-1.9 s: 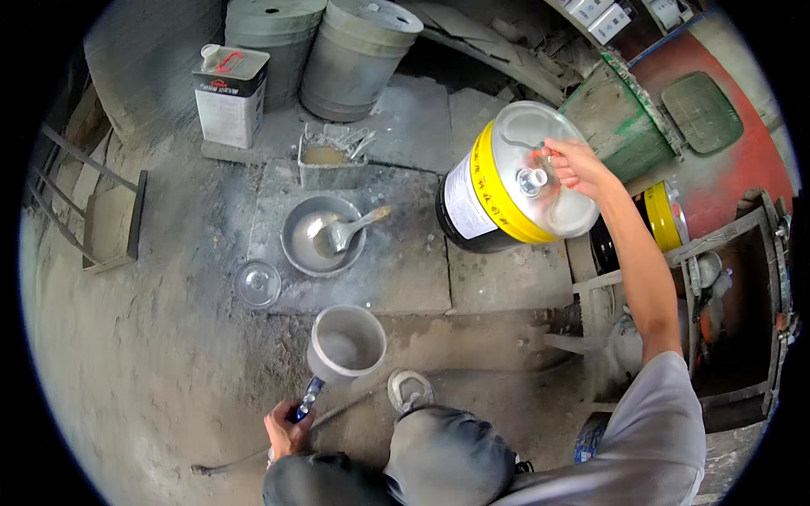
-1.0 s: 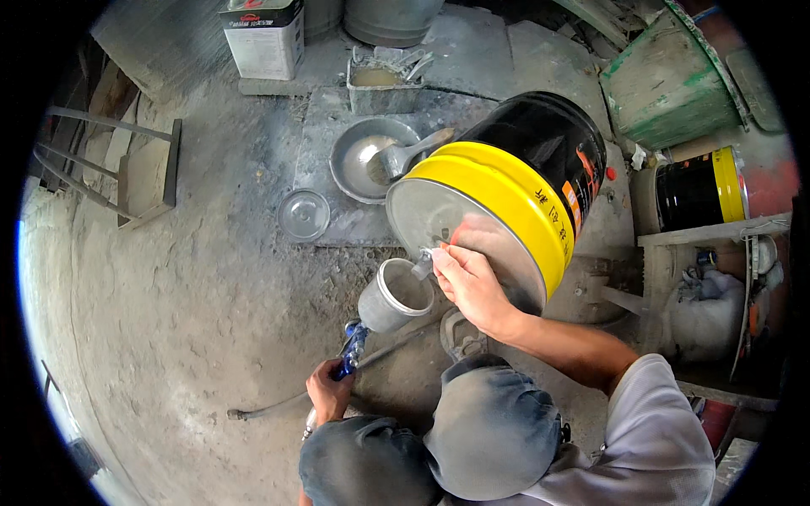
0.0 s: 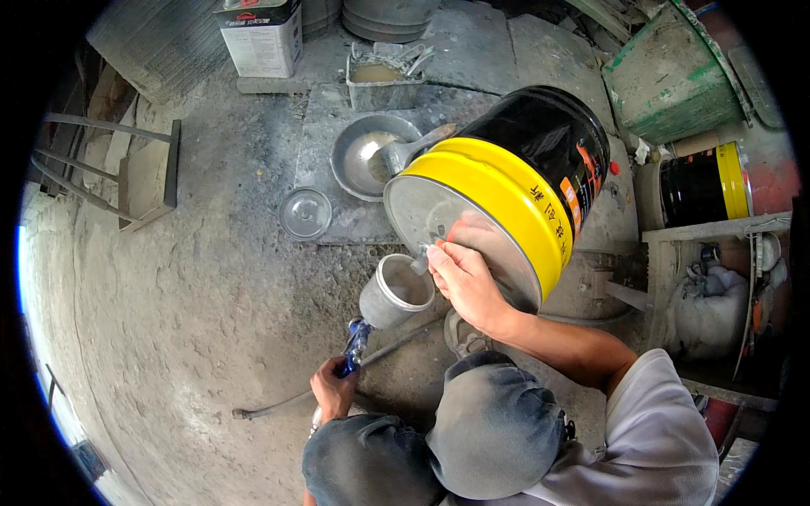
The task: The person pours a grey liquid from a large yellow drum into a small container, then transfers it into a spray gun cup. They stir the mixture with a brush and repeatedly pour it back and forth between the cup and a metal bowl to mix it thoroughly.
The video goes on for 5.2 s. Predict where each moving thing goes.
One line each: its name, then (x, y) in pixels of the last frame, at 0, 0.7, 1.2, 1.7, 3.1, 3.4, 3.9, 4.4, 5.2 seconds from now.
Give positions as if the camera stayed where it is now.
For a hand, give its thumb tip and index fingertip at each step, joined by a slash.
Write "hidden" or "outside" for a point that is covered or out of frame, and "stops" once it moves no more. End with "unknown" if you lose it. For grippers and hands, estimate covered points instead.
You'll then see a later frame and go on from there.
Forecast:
black and yellow drum: (501, 192) (528, 184) (591, 131) (581, 115) (587, 102) stops
blue spray gun with grey cup: (364, 324) (380, 300) (377, 306) (320, 355) (318, 353) (322, 311) (339, 305) (345, 315) (297, 200)
round grey cup lid: (306, 213) (306, 213) (306, 213) (306, 213) (309, 175) (298, 243) (331, 275) (354, 304) (291, 61)
left hand: (354, 369)/(345, 362) (362, 345)/(354, 338) (365, 353)/(356, 346) (324, 387)/(318, 385) (328, 384)/(323, 382) (330, 360)/(322, 355) (332, 354)/(324, 343) (329, 356)/(323, 341) (350, 299)/(322, 268)
right hand: (431, 249)/(431, 275) (513, 189)/(521, 223) (643, 93)/(628, 104) (629, 51)/(629, 49) (335, 189)/(274, 165) (344, 251)/(259, 235) (387, 286)/(292, 272) (406, 307)/(332, 320) (302, 241)/(303, 253)

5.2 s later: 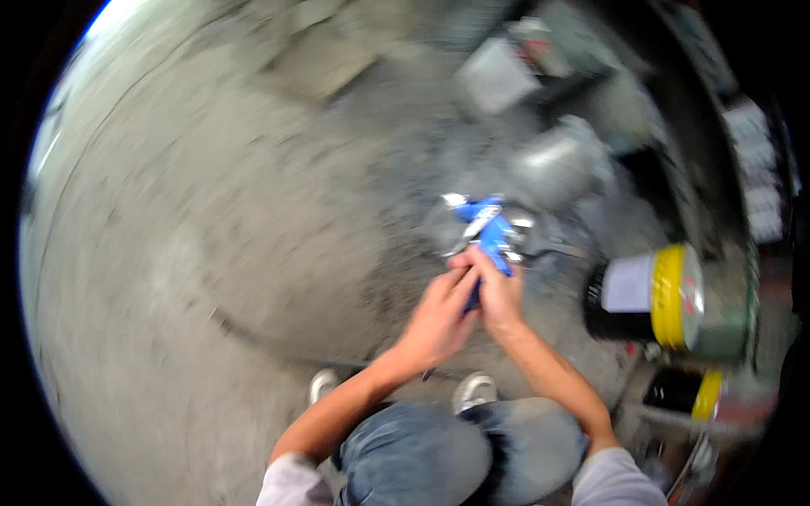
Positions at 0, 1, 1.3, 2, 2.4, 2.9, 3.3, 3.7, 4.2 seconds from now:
blue spray gun with grey cup: (500, 221) (601, 264) (602, 265) (678, 179) (659, 167) (677, 219) (689, 280) stops
round grey cup lid: (590, 152) (635, 211) (647, 219) (761, 198) (748, 180) (755, 228) (757, 283) (753, 280) (759, 274)
grey air hose: (348, 363) (366, 369) (422, 379) (513, 384) (510, 386) (443, 344) (453, 315) (443, 312) (441, 311)
left hand: (467, 315)/(476, 279) (216, 290)/(218, 289) (293, 285)/(310, 291) (532, 318)/(508, 304) (528, 323)/(514, 333) (556, 356)/(541, 350) (530, 381)/(530, 354) (518, 385)/(519, 356) (517, 385)/(520, 352)
right hand: (478, 249)/(468, 257) (590, 271)/(596, 278) (590, 269)/(595, 277) (666, 168)/(669, 187) (642, 160)/(646, 181) (664, 219)/(656, 210) (677, 276)/(683, 271) (676, 274)/(671, 279) (676, 273)/(673, 273)

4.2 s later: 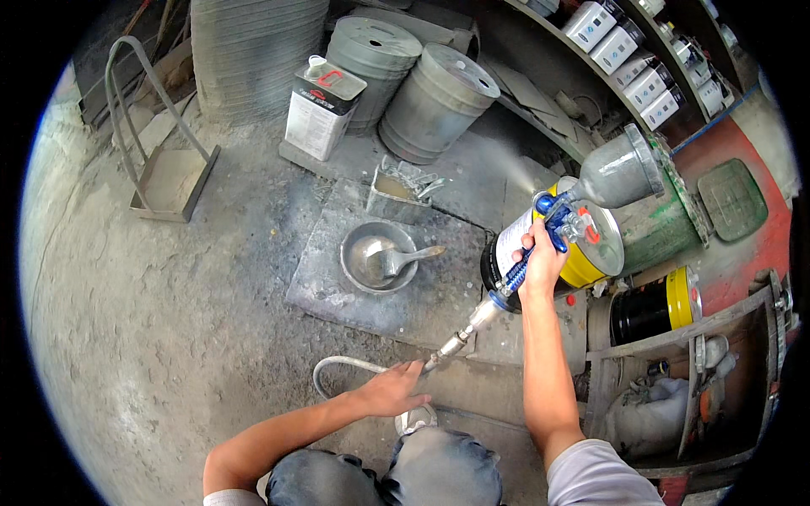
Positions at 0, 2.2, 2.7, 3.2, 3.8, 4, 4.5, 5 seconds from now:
blue spray gun with grey cup: (556, 213) hidden hidden hidden (487, 267) (484, 278) (426, 341) (415, 343)
round grey cup lid: (645, 159) hidden hidden hidden hidden hidden (390, 309) (365, 307)
grey air hose: (327, 362) (323, 353) (306, 368) (249, 404) (340, 410) stops
left hand: (428, 400)/(419, 368) (419, 333)/(410, 292) (351, 320)/(355, 312) (186, 361)/(166, 360) (194, 314)/(170, 303) (246, 275)/(217, 248) (414, 348)/(429, 297) (390, 350)/(390, 286)

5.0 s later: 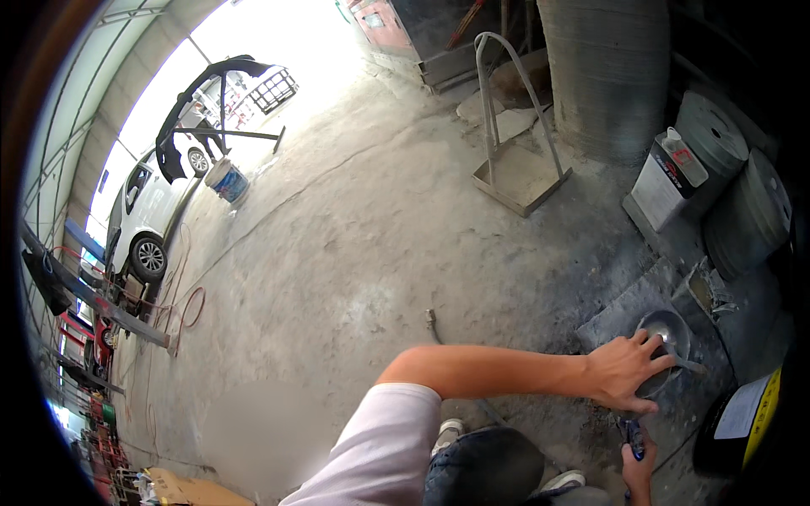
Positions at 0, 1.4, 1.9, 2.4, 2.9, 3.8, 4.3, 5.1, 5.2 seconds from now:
blue spray gun with grey cup: (632, 431) (721, 399) (745, 379) (726, 394) (704, 371) (641, 306) stops
round grey cup lid: (639, 373) (662, 320) (667, 321) (638, 292) (626, 338) stops
wooden-handled paintbrush: (683, 363) (683, 363) (683, 363) (683, 363) (683, 363) (678, 350) (682, 343) (687, 339) (688, 338)
left hand: (633, 417)/(670, 368) (659, 337)/(665, 325) (662, 336)/(670, 326) (611, 283)/(604, 281) (587, 311)/(576, 304) (622, 329)/(609, 338) (620, 334)/(615, 338) (622, 329)/(619, 326) (624, 329)/(621, 327)
right hand: (626, 450)/(635, 430) (707, 432)/(727, 401) (735, 419)/(750, 378) (716, 414)/(736, 396) (694, 377)/(688, 380) (679, 346)/(682, 350) (694, 344)/(687, 346) stops

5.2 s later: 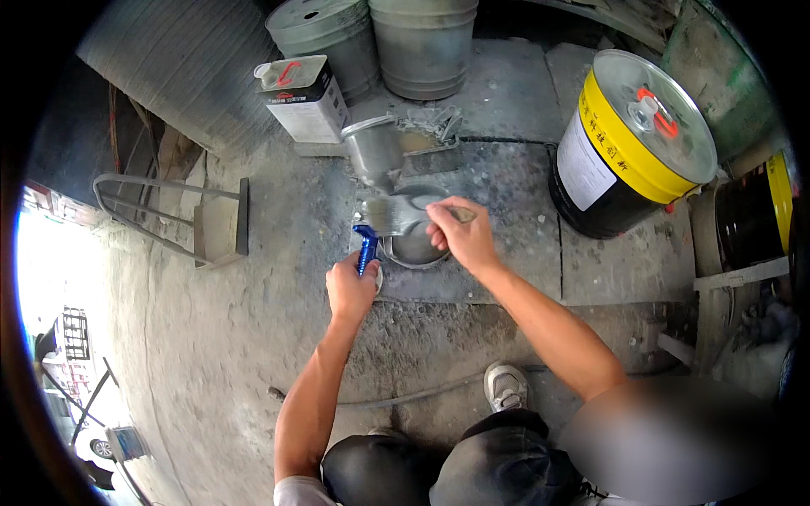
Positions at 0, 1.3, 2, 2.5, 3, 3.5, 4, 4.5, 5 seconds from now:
blue spray gun with grey cup: (370, 230) (358, 225) (374, 264) (375, 266) (372, 262) (365, 231) (365, 232) (369, 275) (388, 275)
wooden-handled paintbrush: (415, 215) (411, 232) (423, 202) (395, 193) (426, 202) (426, 226) (420, 233) (424, 203) (385, 190)
left hand: (370, 264)/(367, 264) (356, 270)/(358, 272) (315, 288)/(327, 267) (326, 270)/(333, 247) (319, 278)/(324, 256) (335, 280)/(332, 261) (335, 284)/(333, 263) (313, 289)/(322, 271) (332, 268)/(349, 259)
right hand: (436, 206)/(433, 210) (428, 236)/(424, 230) (419, 204)/(426, 202) (386, 171)/(396, 182) (431, 204)/(435, 203) (439, 242)/(441, 232) (443, 250)/(439, 238) (422, 202)/(428, 202) (361, 167)/(382, 169)

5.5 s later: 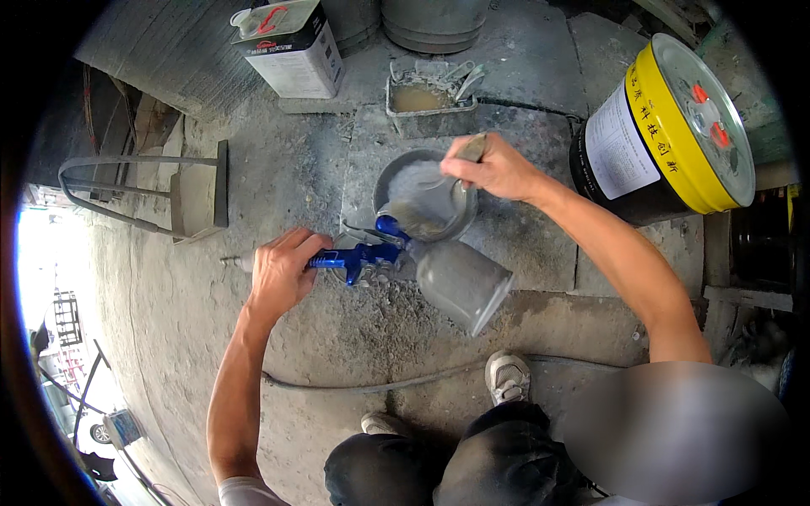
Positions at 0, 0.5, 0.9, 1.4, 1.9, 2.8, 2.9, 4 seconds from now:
blue spray gun with grey cup: (376, 254) (359, 202) (347, 187) (338, 194) (328, 203) (326, 209) (329, 207) (330, 248)
wooden-handled paintbrush: (445, 186) (458, 189) (458, 190) (422, 213) (441, 198) (462, 179) (463, 179) (425, 211)
left hand: (308, 265)/(324, 246) (337, 267)/(331, 244) (360, 250)/(358, 246) (352, 241)/(355, 242) (332, 249)/(334, 252) (329, 266)/(332, 255) (330, 265)/(334, 254) (325, 312)/(312, 307)
right hand: (443, 168)/(447, 177) (466, 173)/(466, 183) (460, 186)/(465, 191) (433, 232)/(433, 221) (446, 205)/(450, 199) (467, 164)/(467, 173) (461, 172)/(464, 175) (434, 214)/(438, 208)

